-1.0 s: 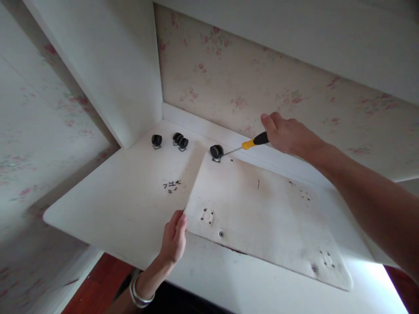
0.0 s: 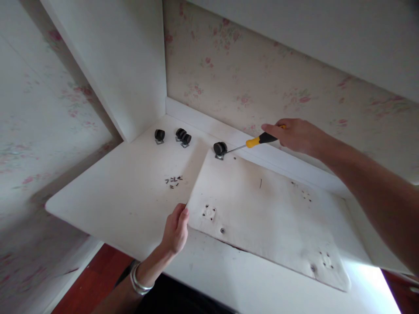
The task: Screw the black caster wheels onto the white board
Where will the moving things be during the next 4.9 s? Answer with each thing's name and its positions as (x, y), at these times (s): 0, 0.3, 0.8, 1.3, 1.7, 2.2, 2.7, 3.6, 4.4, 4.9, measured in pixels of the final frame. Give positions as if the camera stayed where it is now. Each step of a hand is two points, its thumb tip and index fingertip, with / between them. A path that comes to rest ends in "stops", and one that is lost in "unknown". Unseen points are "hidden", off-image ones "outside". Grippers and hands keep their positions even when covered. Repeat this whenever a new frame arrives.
yellow and black screwdriver: (253, 142) (252, 143) (252, 142) (250, 143) (251, 142) (248, 141) (247, 139) (249, 137) (242, 136) (243, 136)
right hand: (261, 124)/(272, 138) (260, 136)/(265, 136) (260, 135)/(263, 135) (263, 145)/(256, 132) (254, 127)/(261, 133) (255, 137)/(255, 133) (256, 129)/(256, 126) (259, 129)/(257, 122) (250, 130)/(249, 121) unknown

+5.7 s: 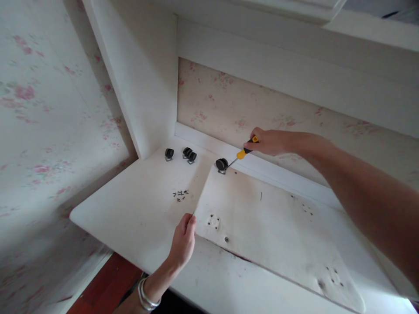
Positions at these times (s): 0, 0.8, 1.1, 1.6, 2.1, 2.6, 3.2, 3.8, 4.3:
yellow and black screwdriver: (242, 154) (244, 154) (245, 155) (246, 155) (247, 157) (244, 155) (244, 156) (247, 156) (259, 167)
left hand: (195, 216)/(195, 228) (195, 216)/(194, 227) (195, 216)/(195, 226) (195, 216)/(194, 226) (195, 215)/(197, 223) (195, 215)/(196, 225) (195, 215)/(196, 224) (194, 216)/(197, 223) (195, 208)/(195, 216)
right hand: (245, 148)/(251, 143) (245, 147)/(249, 139) (247, 147)/(259, 146) (248, 145)/(259, 143) (249, 143)/(260, 147) (244, 149)/(254, 141) (247, 150)/(255, 145) (246, 147)/(256, 148) (266, 160)/(272, 160)

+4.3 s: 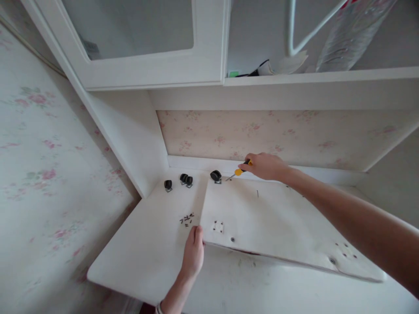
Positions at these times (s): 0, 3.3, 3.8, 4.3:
yellow and black screwdriver: (239, 172) hidden hidden (312, 276)
black caster wheel: (168, 185) (179, 181) (215, 214) (220, 216)
left hand: (199, 226)/(202, 235) (181, 186)/(179, 188) (214, 223)/(213, 230) (215, 224)/(214, 231)

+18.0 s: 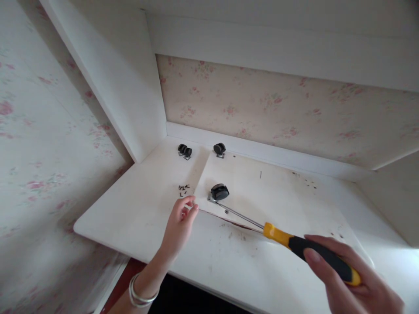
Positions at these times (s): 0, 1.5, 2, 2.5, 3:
white board: (269, 198) (266, 206) (267, 206) (268, 205) (270, 208)
left hand: (197, 204)/(195, 200) (205, 199)/(203, 190) (206, 200)/(204, 191) (205, 199)/(205, 195) (206, 200)/(206, 196)

